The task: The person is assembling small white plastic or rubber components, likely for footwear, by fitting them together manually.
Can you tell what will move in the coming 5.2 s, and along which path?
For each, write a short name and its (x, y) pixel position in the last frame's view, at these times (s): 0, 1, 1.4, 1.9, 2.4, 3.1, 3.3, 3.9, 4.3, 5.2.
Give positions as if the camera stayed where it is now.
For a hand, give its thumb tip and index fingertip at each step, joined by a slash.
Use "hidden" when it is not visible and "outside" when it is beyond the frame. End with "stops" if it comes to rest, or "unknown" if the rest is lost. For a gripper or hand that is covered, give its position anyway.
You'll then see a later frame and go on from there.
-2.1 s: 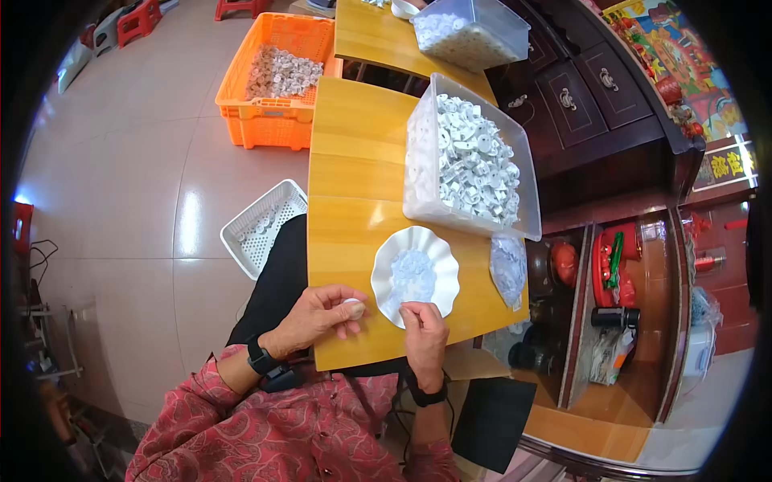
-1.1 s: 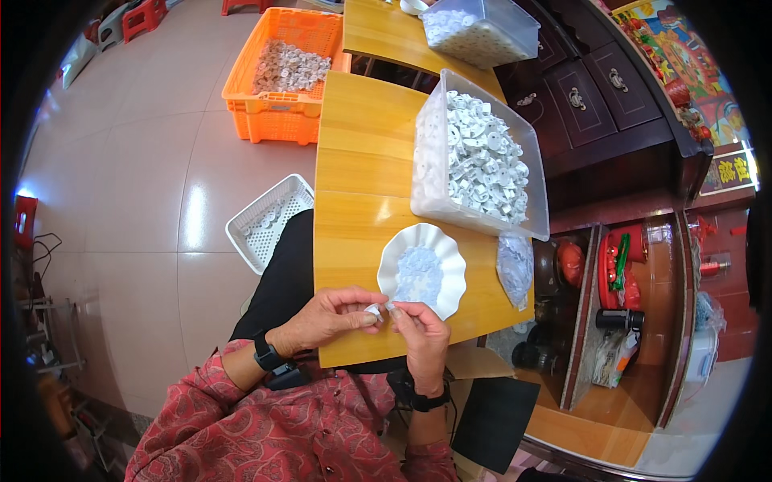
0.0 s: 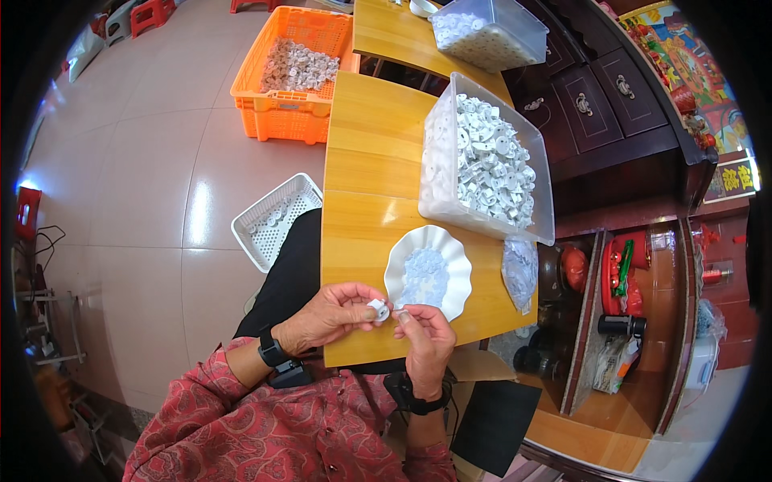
round white plastic part: (379, 310) (381, 306) (382, 305) (382, 305) (380, 304) (379, 302) (378, 301) (378, 302) (301, 230) hidden
left hand: (370, 308)/(383, 300) (366, 296)/(383, 295) (366, 297)/(381, 293) (368, 301)/(380, 293) (368, 298)/(378, 292) (368, 299)/(377, 294) (367, 299)/(376, 293) (367, 297)/(376, 291) (288, 226)/(296, 222) (278, 220)/(282, 218)
right hand: (405, 316)/(408, 307) (394, 312)/(398, 308) (388, 316)/(395, 313) (388, 314)/(393, 314) (385, 312)/(391, 311) (383, 310)/(389, 312) (382, 310)/(386, 312) (382, 306)/(386, 310) (419, 293)/(421, 291) (471, 193)/(479, 194)

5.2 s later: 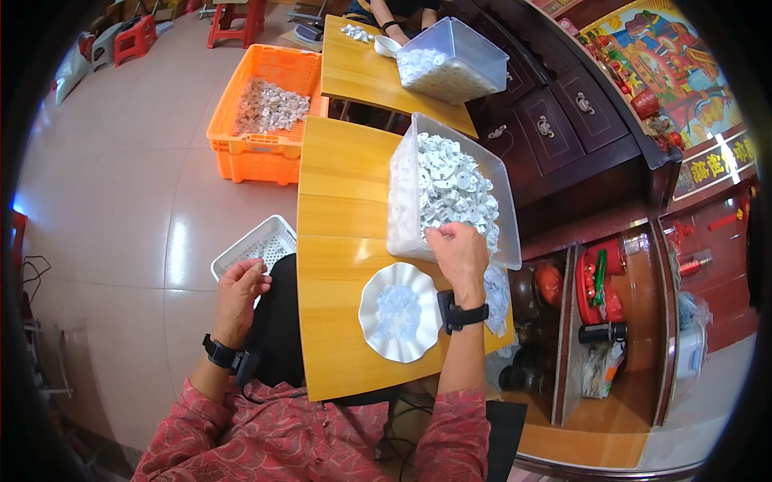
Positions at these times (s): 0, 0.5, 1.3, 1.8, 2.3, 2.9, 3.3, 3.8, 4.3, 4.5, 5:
round white plastic part: hidden (432, 268) (339, 335) (341, 340) (345, 351) (351, 360) (351, 359) (353, 350) stops
left hand: (257, 265)/(260, 263) (316, 317)/(326, 312) (340, 346)/(346, 328) (342, 347)/(348, 327) (345, 354)/(352, 340) (353, 364)/(363, 352) (347, 356)/(360, 350) (339, 342)/(356, 337) (340, 348)/(352, 337) (342, 352)/(353, 339) (345, 356)/(353, 340)
right hand: (435, 230)/(444, 229) (447, 261)/(449, 256) (369, 352)/(379, 333) (374, 353)/(376, 346) (374, 355)/(373, 346) (369, 354)/(369, 344) (369, 358)/(368, 349) (365, 358)/(367, 350) (364, 359)/(367, 354) (363, 358)/(366, 354) (359, 357)/(361, 351)

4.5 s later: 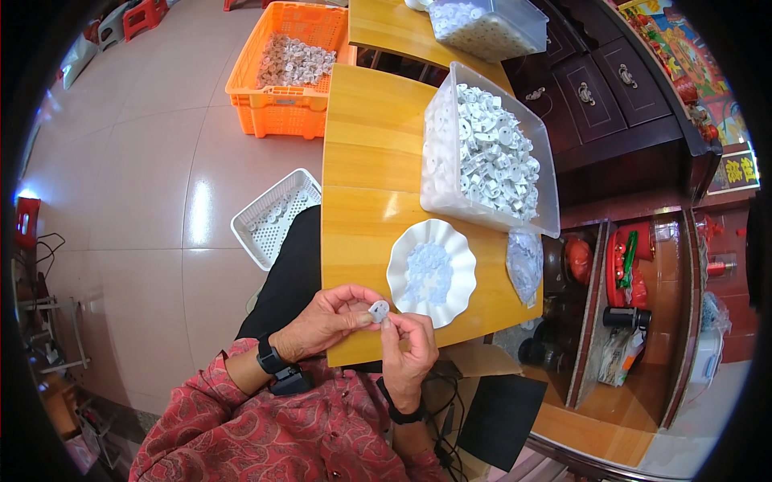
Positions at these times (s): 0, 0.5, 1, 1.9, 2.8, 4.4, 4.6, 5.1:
round white plastic part: (379, 311) (375, 310) (374, 310) (338, 270) hidden hidden hidden hidden
round white plastic part: hidden hidden hidden hidden hidden (366, 294) (372, 299) (382, 308)
left hand: (366, 314)/(379, 300) (369, 319)/(379, 301) (366, 315)/(375, 301) (330, 271)/(337, 259) (266, 226)/(266, 224) (365, 300)/(374, 292) (370, 303)/(379, 293) (372, 308)/(387, 297)
right hand: (388, 322)/(392, 318) (384, 320)/(387, 314) (382, 320)/(386, 319) (399, 298)/(401, 295) (479, 176)/(480, 157) (401, 317)/(405, 307) (402, 318)/(404, 315) (405, 315)/(403, 304)

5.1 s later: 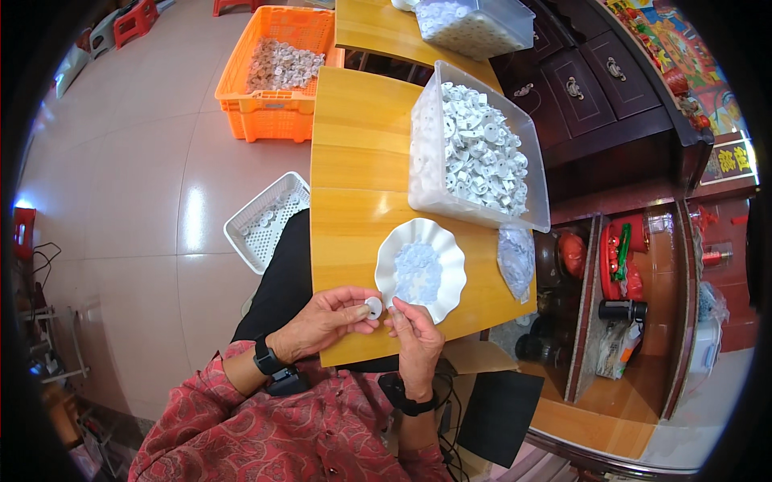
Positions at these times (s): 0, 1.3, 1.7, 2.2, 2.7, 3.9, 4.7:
round white plastic part: (373, 307) (374, 311) (371, 312) (372, 307) (358, 289) (362, 295) (377, 311)
tiny translucent plastic insert: (391, 305) (383, 313) (381, 310) (379, 316) (378, 321) hidden hidden
left hand: (363, 307)/(378, 296) (369, 320)/(381, 301) (370, 323)/(382, 305) (363, 316)/(376, 298) (346, 292)/(359, 275) (352, 299)/(364, 282) (366, 317)/(380, 297)
right hand: (396, 313)/(394, 302) (385, 318)/(395, 299) (383, 320)/(393, 301) (387, 322)/(395, 305) (392, 320)/(393, 313) (361, 363)/(362, 356) (385, 320)/(387, 315)

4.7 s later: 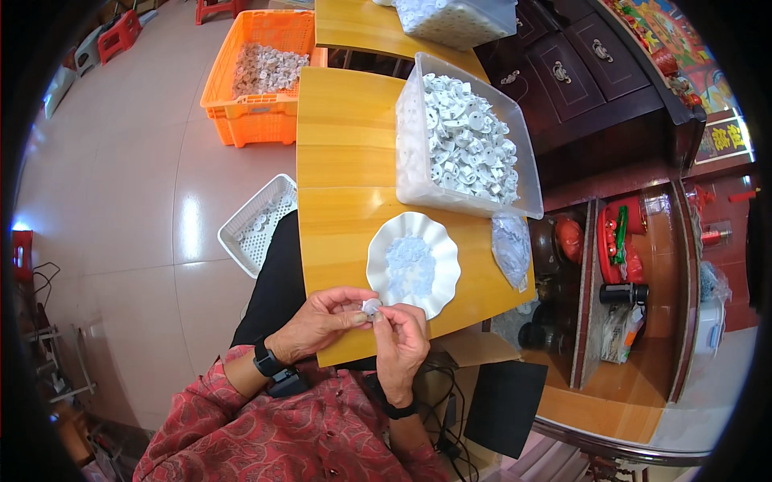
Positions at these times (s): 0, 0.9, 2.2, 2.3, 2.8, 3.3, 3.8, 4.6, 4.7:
white scalloped bowl: (414, 264) (414, 264) (414, 264) (414, 264) (414, 264) (411, 265) (448, 275) (474, 274) (474, 274)
round white plastic part: (372, 308) (365, 310) (357, 308) (356, 307) (339, 291) hidden hidden hidden hidden
left hand: (361, 315)/(374, 294) (360, 322)/(371, 301) (354, 321)/(365, 298) (354, 320)/(364, 297) (336, 302)/(343, 277) (254, 233)/(255, 231) (253, 229)/(256, 228) (300, 244)/(306, 241) (335, 270)/(341, 265)
right hand: (380, 317)/(382, 312) (373, 316)/(378, 312) (367, 312)/(374, 313) (367, 312)/(374, 312) (364, 308)/(368, 306) (431, 313)/(445, 309) (477, 306)/(481, 299) (425, 284)/(451, 269) (425, 288)/(447, 272)

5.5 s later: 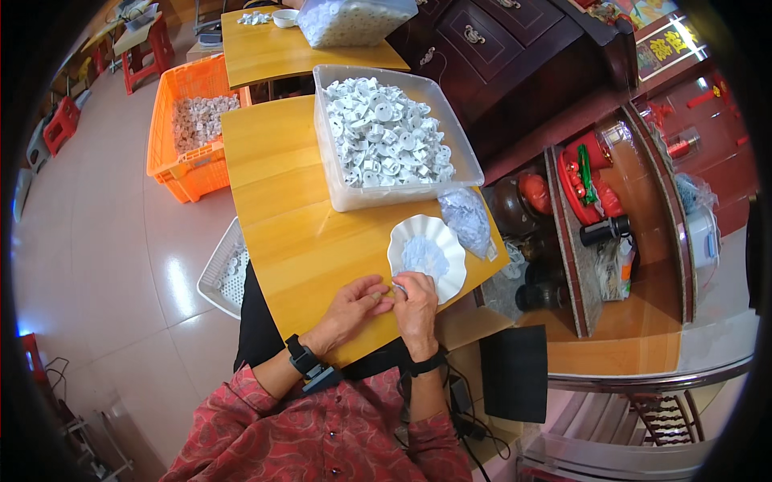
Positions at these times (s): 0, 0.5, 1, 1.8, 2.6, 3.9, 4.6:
bunch of tiny pale blue inserts: (399, 287) (380, 289) (380, 289) (380, 289) (384, 301) stops
bunch of tiny pale blue inserts: hidden hidden (401, 277) (387, 282) stops
left hand: (377, 293)/(381, 280) (344, 299)/(350, 292) (340, 302)/(349, 295) (336, 300)/(346, 295) (336, 299)/(346, 295) (336, 290)/(344, 289) (348, 230)/(350, 223)
right hand: (399, 288)/(398, 279) (411, 281)/(412, 271) (394, 279)/(401, 266) (407, 305)/(402, 293) (402, 320)/(397, 310) (400, 322)/(397, 309) (414, 235)/(413, 222)

